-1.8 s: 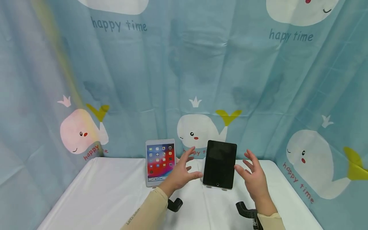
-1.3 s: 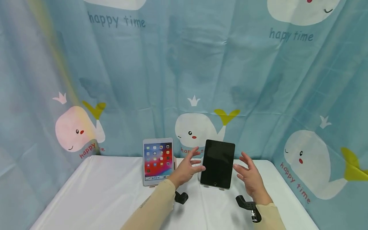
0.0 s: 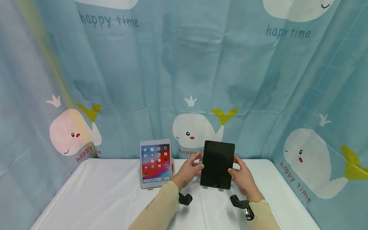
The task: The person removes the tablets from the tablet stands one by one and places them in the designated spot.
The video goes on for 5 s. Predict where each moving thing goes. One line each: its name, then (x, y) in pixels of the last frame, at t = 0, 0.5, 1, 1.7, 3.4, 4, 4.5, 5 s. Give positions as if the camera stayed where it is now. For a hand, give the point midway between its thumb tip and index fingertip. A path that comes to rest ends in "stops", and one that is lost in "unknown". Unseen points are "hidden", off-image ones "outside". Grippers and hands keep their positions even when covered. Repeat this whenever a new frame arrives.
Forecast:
black tablet: (217, 165) (218, 164) (216, 168) (213, 181) (245, 206) (254, 206) (258, 208) (258, 210)
left hand: (199, 159) (199, 160) (198, 161) (192, 172) (221, 196) (232, 200) (237, 203) (237, 204)
right hand: (228, 163) (229, 161) (229, 165) (227, 175) (257, 199) (266, 202) (269, 204) (270, 206)

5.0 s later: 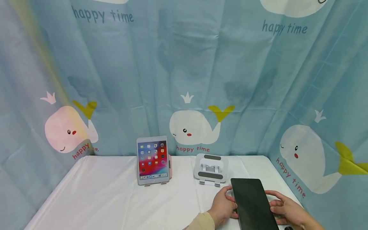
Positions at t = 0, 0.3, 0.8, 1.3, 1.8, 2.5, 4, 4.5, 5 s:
black tablet: (253, 205) (253, 206) (253, 206) (246, 208) stops
left hand: (233, 200) (233, 201) (233, 201) (227, 197) (220, 197) (184, 185) (130, 165) stops
right hand: (265, 201) (265, 203) (265, 204) (265, 201) (264, 196) (235, 177) (171, 160) (164, 161) (164, 160)

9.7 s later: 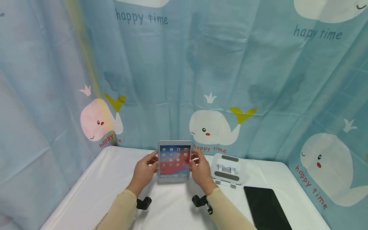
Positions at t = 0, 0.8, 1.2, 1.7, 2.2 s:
white tablet with lit screen: (175, 161) (183, 174) (186, 182) (193, 198) (200, 214)
left hand: (154, 157) (162, 166) (164, 173) (172, 188) (177, 208)
right hand: (186, 156) (196, 166) (199, 173) (207, 188) (214, 208)

